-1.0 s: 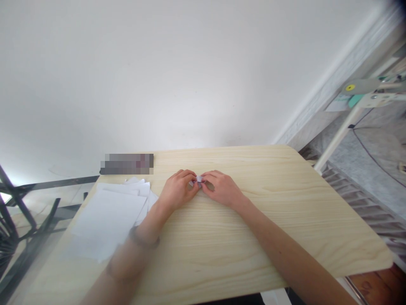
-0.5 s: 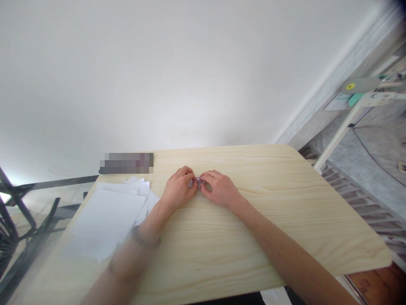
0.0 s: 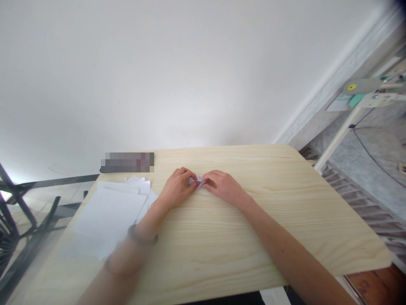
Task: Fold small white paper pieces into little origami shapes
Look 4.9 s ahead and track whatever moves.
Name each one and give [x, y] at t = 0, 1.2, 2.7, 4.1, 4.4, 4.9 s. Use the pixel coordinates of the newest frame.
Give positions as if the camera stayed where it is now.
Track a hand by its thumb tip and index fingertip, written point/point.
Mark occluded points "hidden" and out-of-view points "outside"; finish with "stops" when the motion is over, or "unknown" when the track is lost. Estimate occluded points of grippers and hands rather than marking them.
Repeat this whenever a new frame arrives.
right hand: [204, 185]/[203, 183] [208, 182]/[211, 183] [209, 174]/[209, 177] [209, 185]/[204, 181] stops

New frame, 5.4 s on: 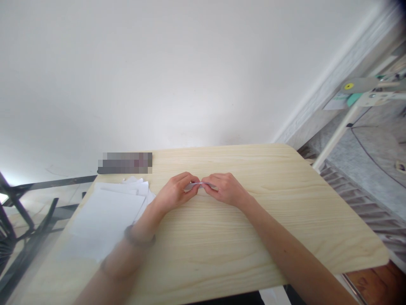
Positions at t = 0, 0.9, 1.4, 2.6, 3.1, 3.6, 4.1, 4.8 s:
left hand: [198, 187]/[200, 185] [196, 181]/[198, 182] [194, 180]/[196, 181] [196, 180]/[199, 180] [196, 184]/[199, 175] [196, 183]/[199, 177] [197, 182]/[198, 178] [197, 181]/[199, 180]
right hand: [206, 186]/[202, 186] [205, 182]/[203, 184] [207, 180]/[203, 182] [207, 178]/[202, 180] [208, 181]/[202, 172] [207, 182]/[201, 173] [206, 182]/[203, 179] [204, 181]/[201, 181]

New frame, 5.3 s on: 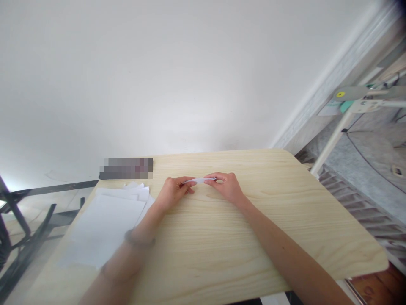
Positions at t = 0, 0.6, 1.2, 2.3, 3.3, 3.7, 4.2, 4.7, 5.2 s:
right hand: [208, 181]/[205, 180] [207, 185]/[203, 182] [206, 186]/[203, 178] [203, 186]/[202, 188] [205, 183]/[202, 185] [205, 185]/[202, 180] stops

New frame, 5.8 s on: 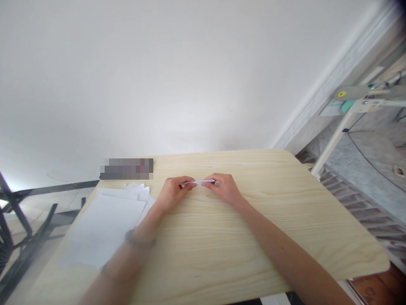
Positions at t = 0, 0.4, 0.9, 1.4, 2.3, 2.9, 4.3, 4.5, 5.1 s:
right hand: [204, 184]/[203, 184] [206, 181]/[204, 180] [207, 181]/[203, 179] [207, 182]/[204, 179] [206, 182]/[204, 179] [206, 182]/[204, 179] [207, 182]/[204, 179] [207, 181]/[204, 176] [207, 183]/[203, 184]

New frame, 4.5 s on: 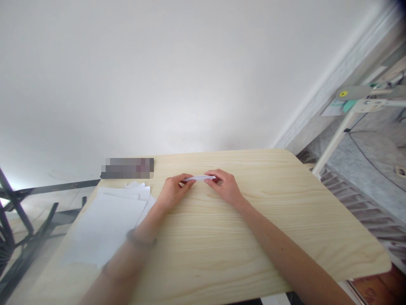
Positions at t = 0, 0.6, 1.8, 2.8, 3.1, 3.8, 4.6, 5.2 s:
small folded white origami paper: [200, 178] [199, 180] [202, 188] [203, 187] [200, 183] [201, 179] [202, 178] [259, 160]
left hand: [194, 181]/[195, 180] [194, 183]/[195, 178] [200, 192]/[203, 187] [199, 190]/[201, 186] [196, 189]/[195, 185] [188, 182]/[192, 178] [191, 181]/[192, 177] [200, 184]/[203, 181]
right hand: [208, 181]/[204, 175] [207, 183]/[204, 183] [206, 190]/[202, 186] [204, 192]/[204, 186] [211, 184]/[209, 186] [214, 178]/[208, 176] [215, 175]/[212, 174] [271, 159]/[268, 158]

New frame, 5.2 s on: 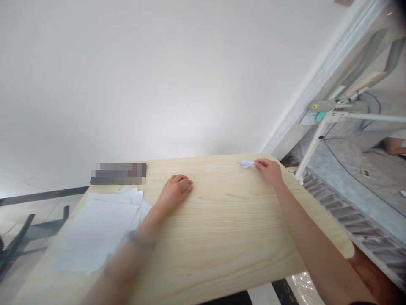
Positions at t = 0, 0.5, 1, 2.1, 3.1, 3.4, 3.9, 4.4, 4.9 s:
small folded white origami paper: [246, 164] [254, 163] stops
small white paper sheet: hidden hidden hidden [137, 213] [177, 196] [187, 189] [187, 183] [190, 194] [188, 192]
left hand: [192, 188]/[195, 184] [192, 187]/[195, 184] [190, 189]/[193, 184] [135, 209]/[137, 207] [176, 169]/[175, 169] [182, 178]/[179, 172] [184, 182]/[185, 180] [167, 170]/[185, 179] [180, 183]/[187, 182]
right hand: [256, 163]/[255, 162] [265, 163]/[266, 158] [227, 175]/[225, 169] [182, 191]/[176, 188] [202, 175]/[193, 183] [200, 180]/[201, 178] [200, 182]/[199, 178] [203, 181]/[198, 182] [206, 183]/[199, 184]

